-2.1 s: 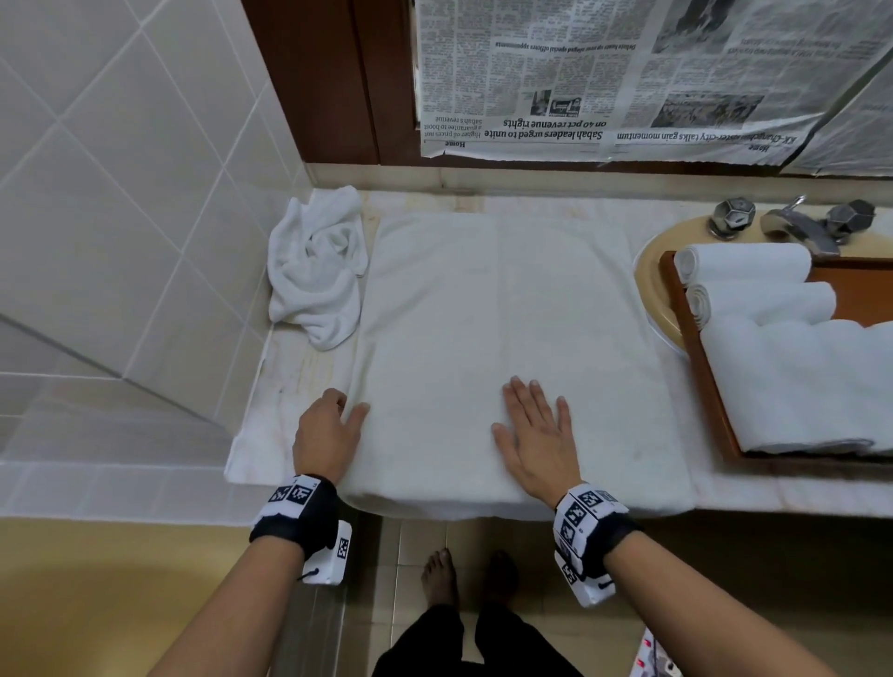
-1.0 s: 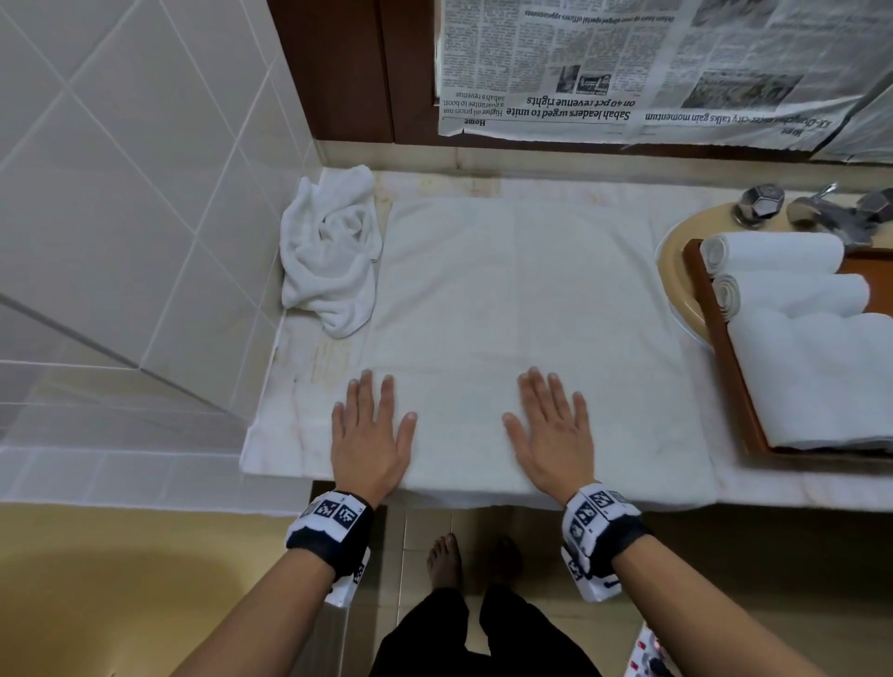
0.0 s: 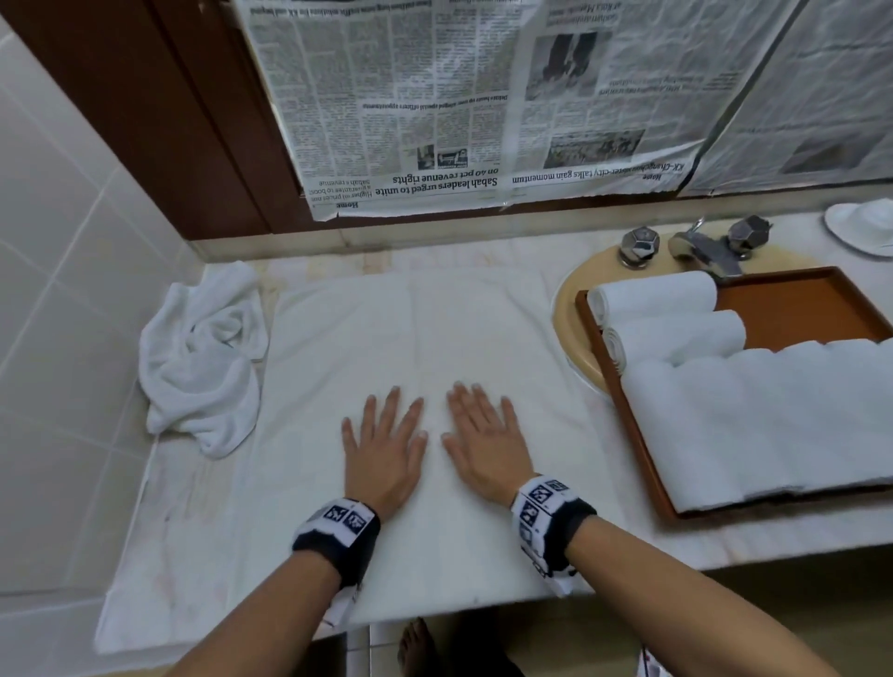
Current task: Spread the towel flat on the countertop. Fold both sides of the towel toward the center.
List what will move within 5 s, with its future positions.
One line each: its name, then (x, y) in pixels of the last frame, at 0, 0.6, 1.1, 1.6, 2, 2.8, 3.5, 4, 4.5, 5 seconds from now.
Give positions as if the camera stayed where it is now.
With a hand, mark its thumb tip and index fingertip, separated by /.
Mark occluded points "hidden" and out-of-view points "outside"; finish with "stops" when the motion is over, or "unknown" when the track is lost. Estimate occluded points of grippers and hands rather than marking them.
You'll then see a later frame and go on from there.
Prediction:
white hand towel: (426, 433) (427, 427) (418, 412) (422, 401) (425, 399) (470, 401) (363, 424) (355, 424) stops
left hand: (419, 433)/(415, 399) (364, 369)/(345, 350) (537, 293)/(532, 287) (544, 286)/(540, 289) (534, 286)/(546, 289) (568, 250)/(575, 238) (326, 311)/(337, 291) (319, 312)/(322, 293) (298, 315)/(302, 295) (294, 322)/(301, 303)
right hand: (450, 435)/(454, 394) (530, 375)/(543, 347) (572, 410)/(575, 394) (560, 404)/(570, 396) (569, 384)/(574, 375) (613, 331)/(613, 342) (334, 383)/(341, 395) (327, 387)/(332, 397) (312, 383)/(319, 388) (331, 401)/(340, 402)

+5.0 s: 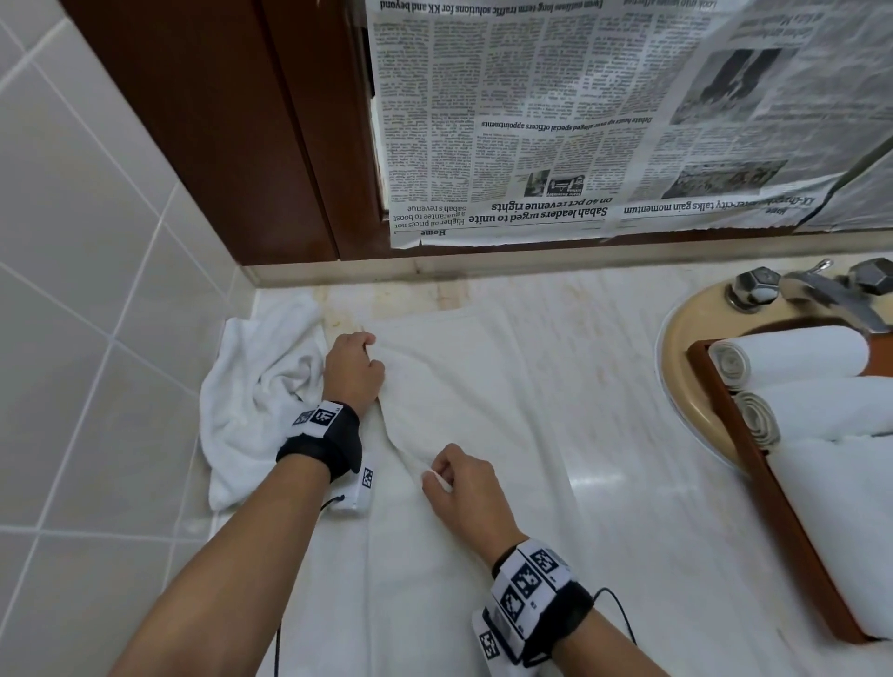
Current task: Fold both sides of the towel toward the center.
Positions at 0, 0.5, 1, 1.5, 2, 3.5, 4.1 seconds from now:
white hand towel: (446, 503) (561, 479) (574, 486) (553, 490) (555, 480) (541, 477) (553, 504)
left hand: (369, 367)/(373, 343) (474, 343)/(476, 324) (470, 344)/(472, 324) (453, 348)/(465, 328) (449, 343)/(452, 326) (517, 391)/(504, 357) (525, 442)/(502, 401)
right hand: (427, 473)/(435, 473) (559, 442)/(565, 448) (544, 444)/(548, 454) (482, 502)/(480, 494) (471, 523)/(474, 499) (526, 412)/(520, 376) (544, 460)/(536, 421)

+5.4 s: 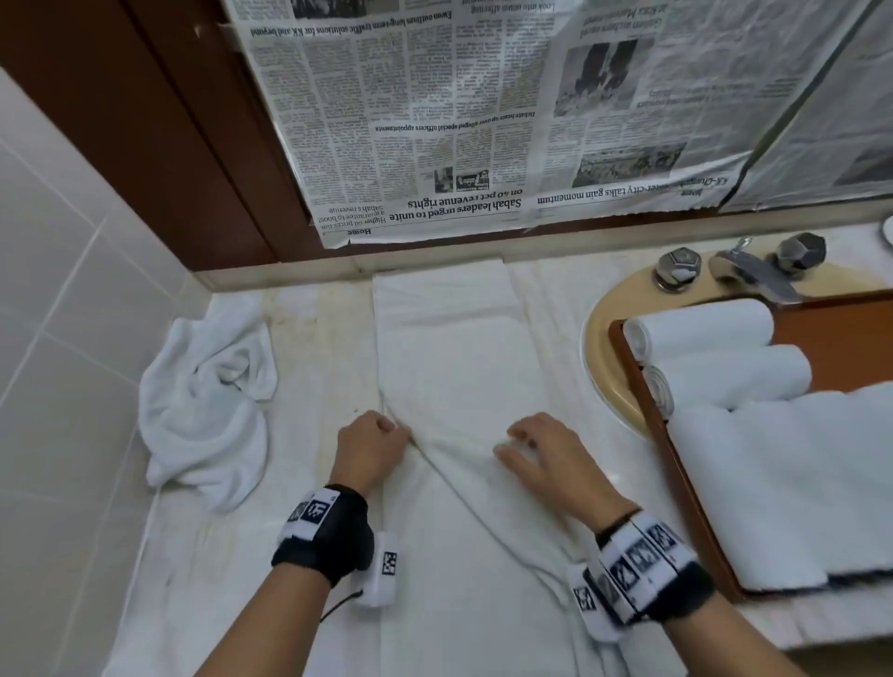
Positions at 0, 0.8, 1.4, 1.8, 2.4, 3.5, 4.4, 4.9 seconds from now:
white hand towel: (474, 461) (473, 480) (469, 496) (461, 496) (458, 485) (459, 443) (457, 420) (460, 433)
left hand: (404, 424)/(397, 431) (415, 436)/(426, 424) (379, 448)/(398, 447) (378, 465)/(384, 437) (402, 470)/(385, 442) (443, 471)/(396, 406) (392, 336)/(379, 311) (422, 402)/(410, 368)
right hand: (498, 449)/(509, 435) (536, 511)/(542, 505) (418, 602)/(427, 595) (388, 648)/(402, 637) (461, 522)/(465, 500) (471, 423)/(471, 385) (508, 322)/(521, 298) (482, 405)/(487, 368)

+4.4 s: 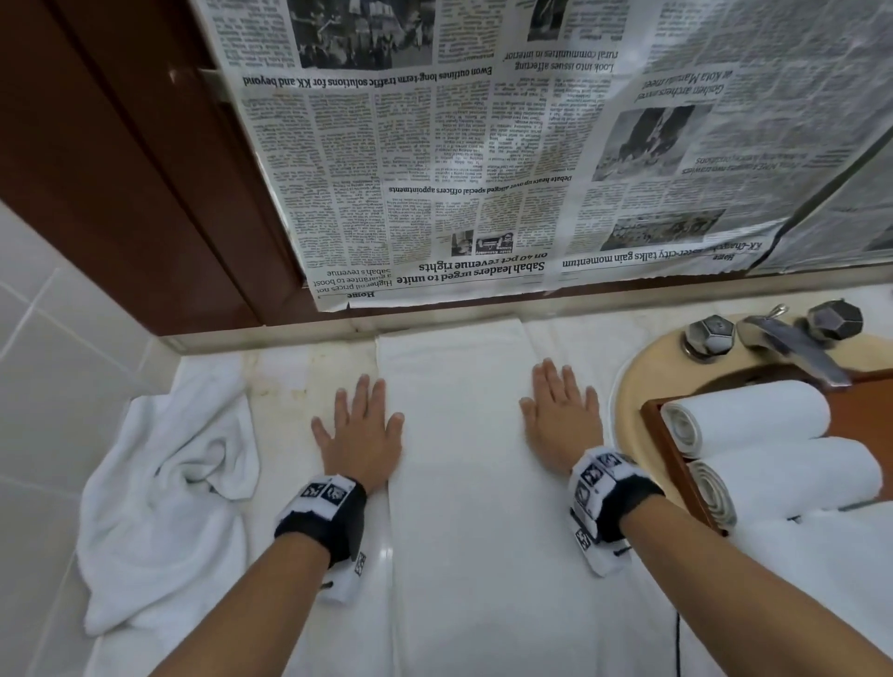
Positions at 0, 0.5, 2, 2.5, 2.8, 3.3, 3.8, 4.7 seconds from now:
white hand towel: (474, 516) (483, 542) (489, 560) (498, 571) (495, 578) (500, 584) (508, 588) (497, 620)
left hand: (397, 414)/(380, 382) (437, 504)/(420, 456) (423, 548)/(411, 494) (430, 634)/(401, 590) (446, 665)/(408, 627) (410, 674)/(406, 673) outside outside
right hand: (530, 398)/(540, 367) (510, 511)/(509, 456) (554, 527)/(550, 478) (596, 593)/(589, 539) (589, 661)/(604, 641) (626, 641)/(635, 660) outside outside

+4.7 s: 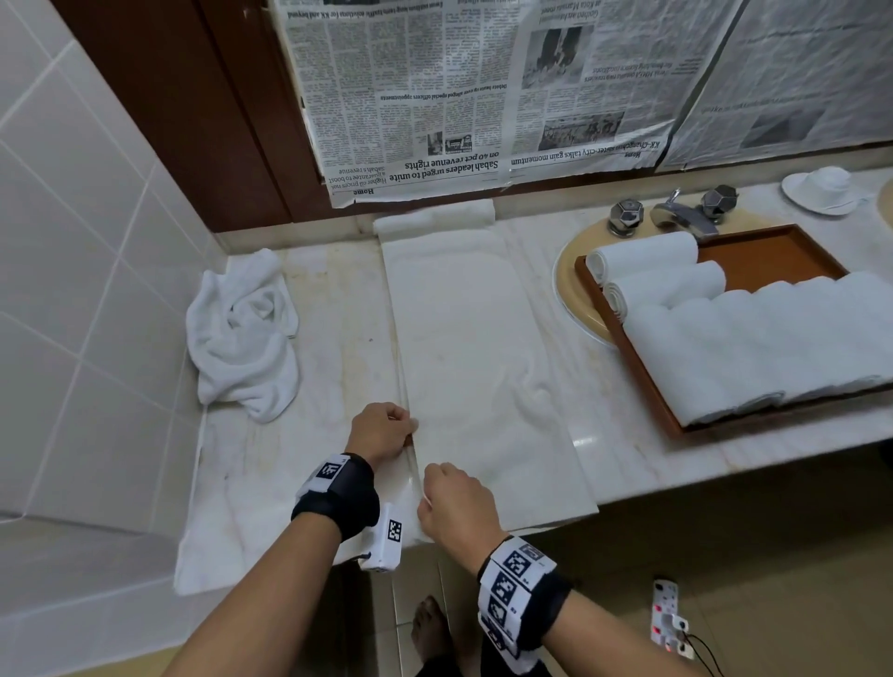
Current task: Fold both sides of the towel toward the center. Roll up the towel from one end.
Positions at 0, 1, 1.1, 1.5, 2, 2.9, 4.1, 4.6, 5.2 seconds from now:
white hand towel: (467, 367) (467, 367) (468, 365) (475, 377) (474, 375) (473, 342) (473, 353) (479, 356) (482, 361)
left hand: (413, 423)/(410, 428) (415, 421)/(402, 416) (412, 423)/(402, 415) (412, 439)/(407, 429) (467, 386)/(460, 357) (459, 377)/(441, 357) (476, 458)/(470, 422) (490, 507)/(484, 487) (462, 472)/(457, 473)
right hand: (426, 489)/(429, 484) (550, 430)/(566, 438) (546, 448)/(561, 451) (569, 466)/(583, 458) (475, 401)/(472, 372) (521, 363)/(514, 336) (526, 450)/(525, 424) (553, 494)/(550, 478) (556, 455)/(550, 450)

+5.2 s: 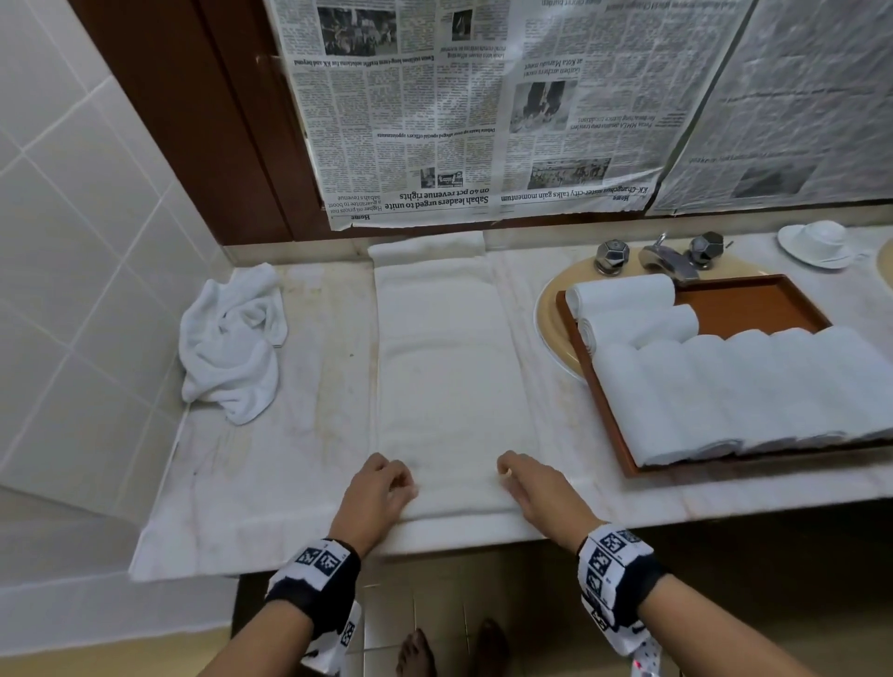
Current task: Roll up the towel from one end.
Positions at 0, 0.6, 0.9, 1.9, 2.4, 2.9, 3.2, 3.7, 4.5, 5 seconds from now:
white hand towel: (446, 384) (446, 386) (447, 388) (448, 394) (450, 393) (449, 395) (450, 394) (450, 395) (447, 392) (449, 403)
left hand: (415, 490)/(411, 491) (427, 529)/(432, 511) (421, 493)/(419, 482) (426, 486)/(423, 473) (448, 521)/(436, 500) (432, 493)/(430, 480) (424, 473)/(423, 467) (436, 509)/(431, 487) (446, 493)/(431, 467) (435, 468)/(424, 454)
right hand: (510, 483)/(504, 477) (505, 508)/(505, 511) (507, 485)/(498, 468) (507, 489)/(497, 474) (510, 501)/(503, 494) (504, 483)/(497, 474) (511, 477)/(499, 472) (499, 487)/(493, 472) (491, 462)/(491, 450) (492, 492)/(494, 468)

